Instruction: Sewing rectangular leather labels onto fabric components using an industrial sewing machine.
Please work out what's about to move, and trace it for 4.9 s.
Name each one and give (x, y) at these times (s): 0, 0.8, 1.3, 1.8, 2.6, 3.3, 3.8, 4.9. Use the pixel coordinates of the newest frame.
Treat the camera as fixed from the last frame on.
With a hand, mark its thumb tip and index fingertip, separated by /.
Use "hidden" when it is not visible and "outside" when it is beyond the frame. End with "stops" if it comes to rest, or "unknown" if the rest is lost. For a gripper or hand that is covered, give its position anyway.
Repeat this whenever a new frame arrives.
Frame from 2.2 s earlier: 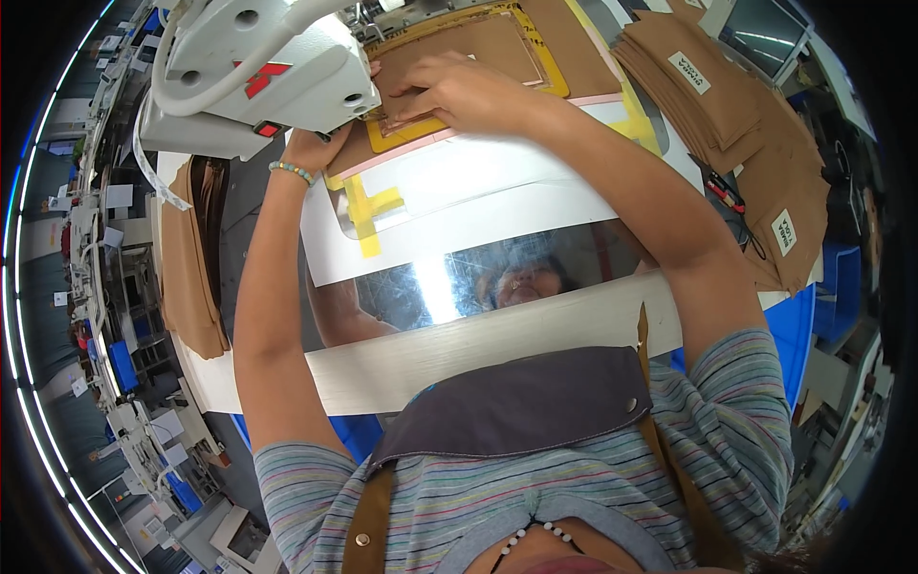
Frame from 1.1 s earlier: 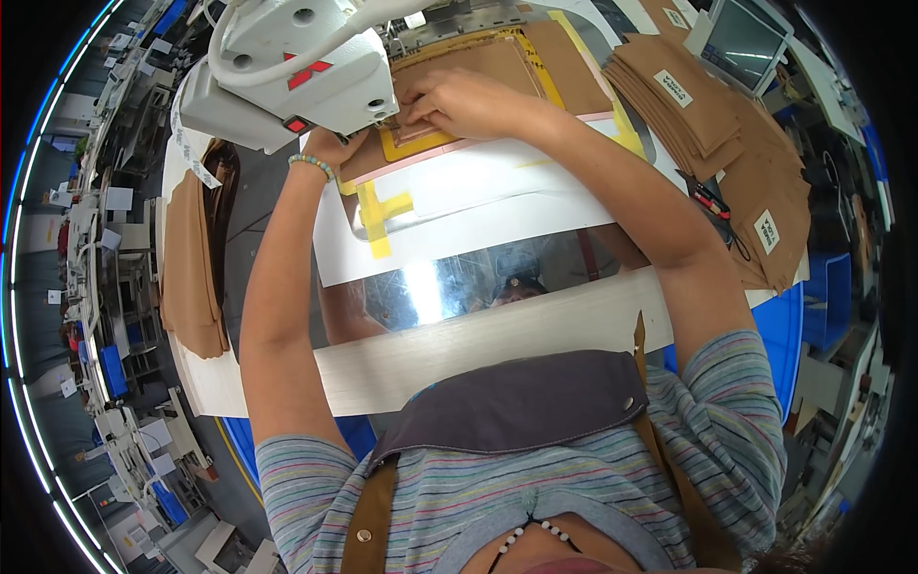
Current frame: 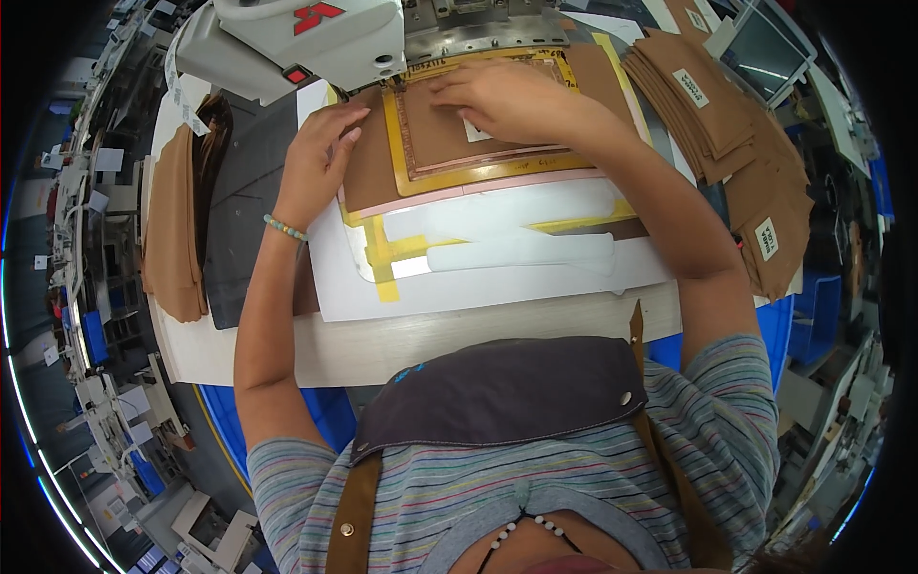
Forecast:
brown fabric panel with labeled pocket: (480, 122) (487, 124) (484, 123) (477, 121) (461, 112) (450, 104) (449, 104) (435, 72)
left hand: (354, 132)/(364, 110) (426, 153)/(436, 116) (437, 147)/(444, 109) (453, 141)/(455, 103) (503, 126)/(495, 88) (472, 107)/(481, 70) (489, 159)/(500, 119) (490, 131)/(502, 91)
right hand: (469, 109)/(441, 99) (564, 103)/(540, 80) (571, 100)/(544, 79) (568, 101)/(542, 81) (547, 90)/(523, 72) (594, 102)/(575, 74) (562, 151)/(536, 127) (562, 124)/(527, 100)

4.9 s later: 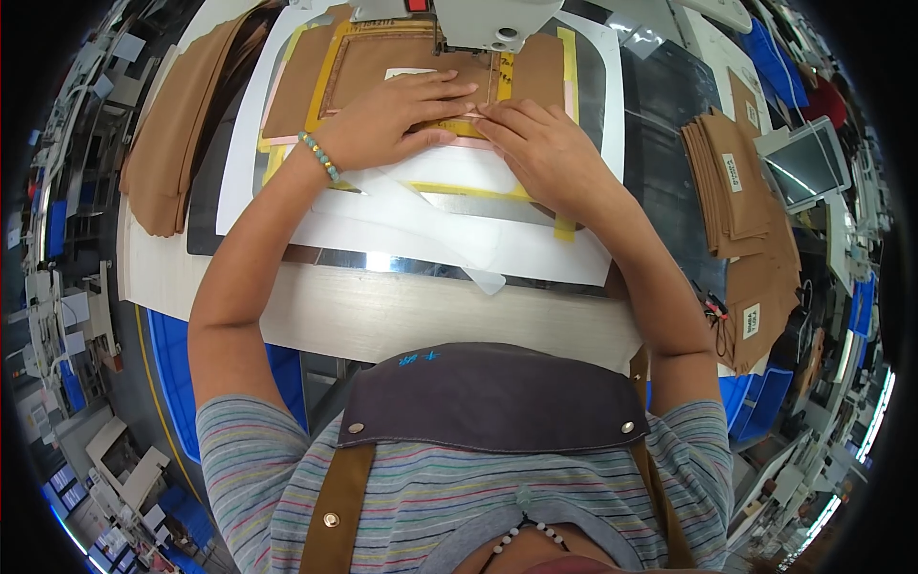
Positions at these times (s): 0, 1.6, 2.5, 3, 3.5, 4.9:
brown fabric panel with labeled pocket: (413, 77) (420, 49) (547, 67) (544, 66) (347, 50) (208, 355)
translucent white backing strip: hidden hidden (548, 170) (548, 170) (502, 154) (438, 145)
left hand: (445, 139)/(469, 107) (304, 68)/(304, 41) (430, 47)/(416, 30) (416, 43)/(412, 30) (290, 35)/(291, 22) (276, 464)/(274, 442)
right hand: (508, 148)/(483, 121) (535, 213)/(516, 161) (602, 205)/(645, 153) (595, 155)/(605, 120) (530, 173)/(525, 142) (446, 147)/(453, 129)

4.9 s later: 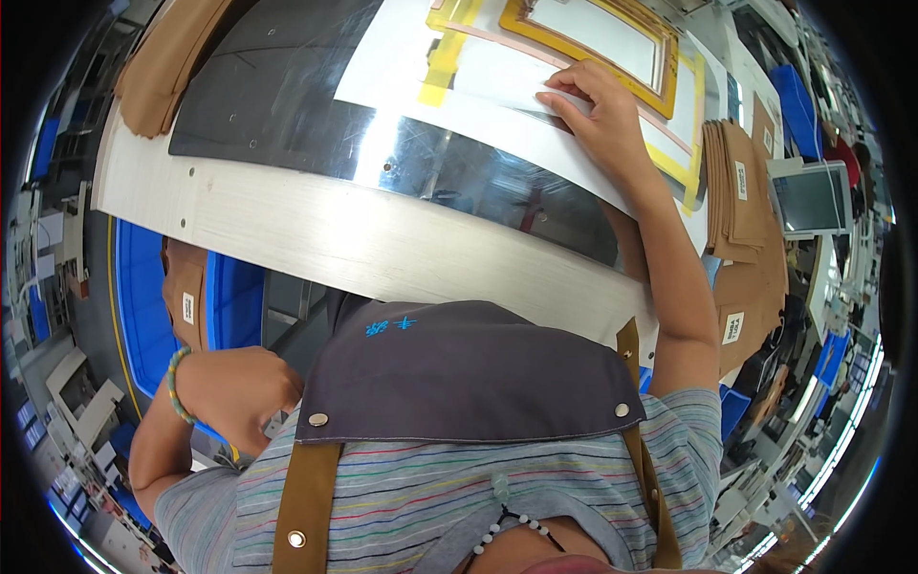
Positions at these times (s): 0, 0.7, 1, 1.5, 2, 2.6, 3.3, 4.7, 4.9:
brown fabric panel with labeled pocket: (186, 294) (190, 289) (197, 273) (179, 260) (179, 273) (184, 291) (158, 263) stops
translucent white backing strip: (528, 95) (526, 81) (519, 81) (506, 76) (500, 85) (562, 24) (541, 25) (562, 33) (561, 34)
left hand: (267, 444)/(264, 415) (175, 280)/(164, 264) (211, 292)/(191, 267) (181, 282)/(169, 266) (190, 284)/(173, 263) (207, 258)/(194, 261) (304, 82)/(322, 57) (465, 84)/(472, 26) (465, 81)/(470, 26)
right hand: (544, 99)/(552, 84) (548, 78)/(557, 79) (544, 87)/(555, 83) (542, 83)/(541, 72) (526, 86)/(527, 76) (607, 43)/(607, 42) (564, 45)/(587, 60) (617, 73)/(618, 75) (619, 79)/(617, 80)

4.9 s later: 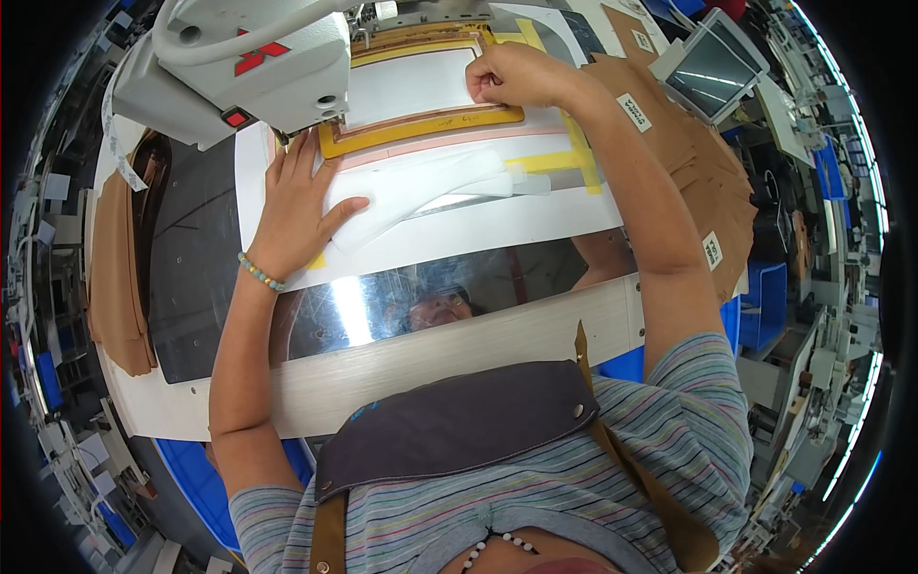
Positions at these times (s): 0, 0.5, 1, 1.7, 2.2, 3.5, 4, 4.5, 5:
plain brown fabric panel: hidden hidden (112, 278) (104, 229) (198, 237) (393, 101) (417, 94) stops
left hand: (361, 200)/(334, 143) (365, 199)/(337, 141) (194, 165)/(179, 153) (104, 202)/(106, 203) (233, 283)/(229, 262) (264, 194)/(274, 166) (292, 192)/(302, 156) (302, 201)/(302, 165) (295, 200)/(294, 168)
right hand: (488, 99)/(488, 100) (489, 94)/(484, 98) (500, 94)/(483, 90) (499, 91)/(481, 90) (365, 180)/(343, 178) (533, 138)/(530, 136) (559, 141)/(556, 122) (545, 153)/(558, 118) (553, 151)/(555, 118)

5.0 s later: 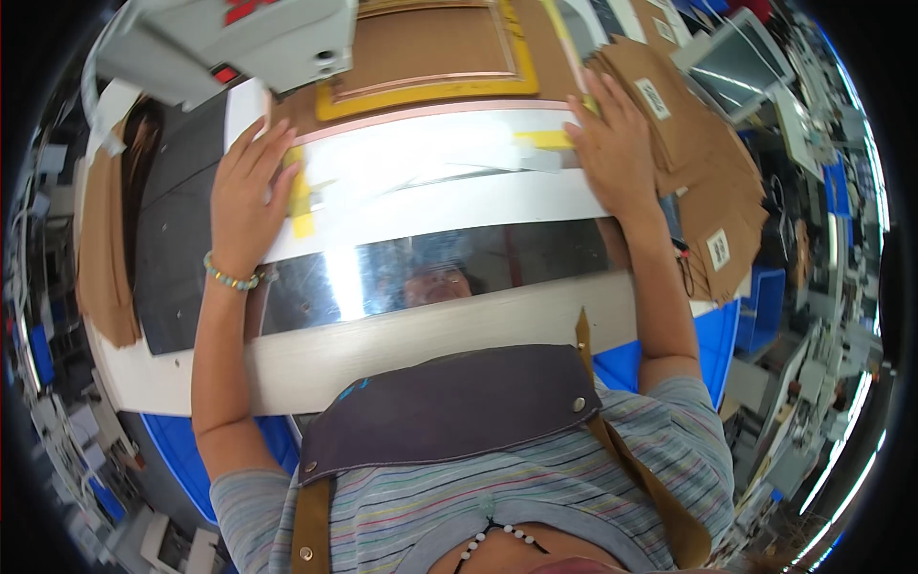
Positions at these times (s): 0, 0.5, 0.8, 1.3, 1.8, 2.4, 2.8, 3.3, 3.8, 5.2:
plain brown fabric panel: (423, 55) (423, 58) (423, 58) (423, 58) (423, 58) (423, 58) (423, 58) (423, 58) (423, 58) (418, 95)
brown pocket piece with white label: (653, 99) (653, 99) (653, 99) (652, 102) (646, 66) (416, 56) (426, 56) (423, 55) (425, 53) (422, 85)
left hand: (288, 165)/(289, 131) (302, 166)/(294, 131) (299, 167)/(290, 132) (285, 165)/(281, 130) (268, 161)/(265, 125) (310, 97)/(319, 80) (291, 90)/(300, 75) (301, 78)/(315, 61) (310, 71)/(334, 39) (269, 104)/(277, 87)
right hand: (566, 130)/(571, 96) (574, 127)/(574, 97) (572, 129)/(573, 98) (639, 95)/(639, 80) (650, 63)/(652, 67) (422, 45)/(403, 39) (392, 87)/(351, 87) (386, 91)/(348, 91) (382, 86)/(346, 88) (383, 85)/(355, 79)

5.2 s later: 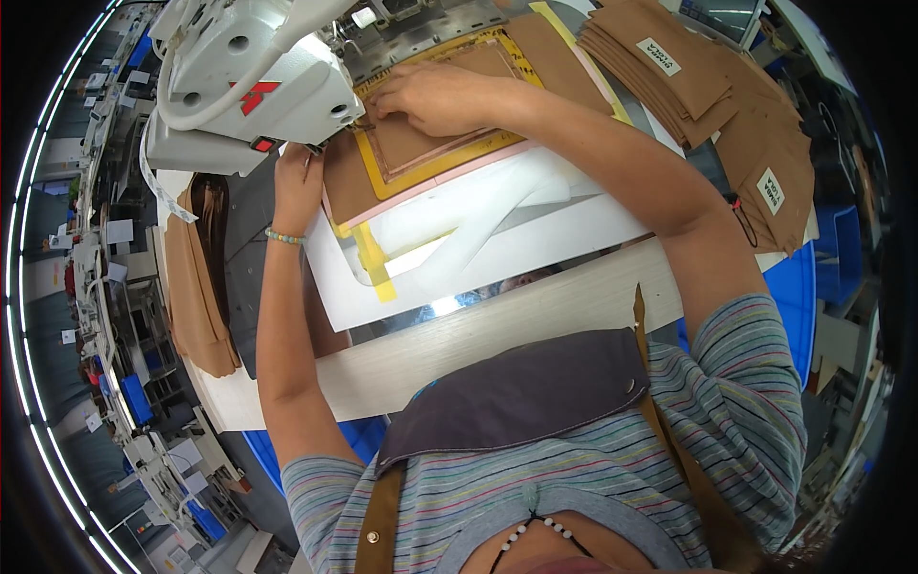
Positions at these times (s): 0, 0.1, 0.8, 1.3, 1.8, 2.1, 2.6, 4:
plain brown fabric panel: (445, 112) (447, 115) (461, 147) (461, 147) (461, 147) (461, 147) (457, 148) (441, 143)
brown pocket piece with white label: (442, 103) (444, 107) (460, 140) (459, 139) (457, 142) (458, 143) (458, 143) (440, 136)
left hand: (316, 152)/(319, 136) (323, 157)/(328, 140) (405, 524)/(436, 489) (396, 509)/(406, 465) (398, 217)/(402, 212) (420, 177)/(420, 139) (425, 175)/(420, 137) (464, 147)/(461, 111)
right hand: (409, 112)/(384, 113) (413, 116)/(386, 118) (516, 58)/(501, 48) (498, 75)/(492, 64) outside (535, 73)/(511, 62) (527, 101)/(504, 84) (521, 97)/(491, 82)

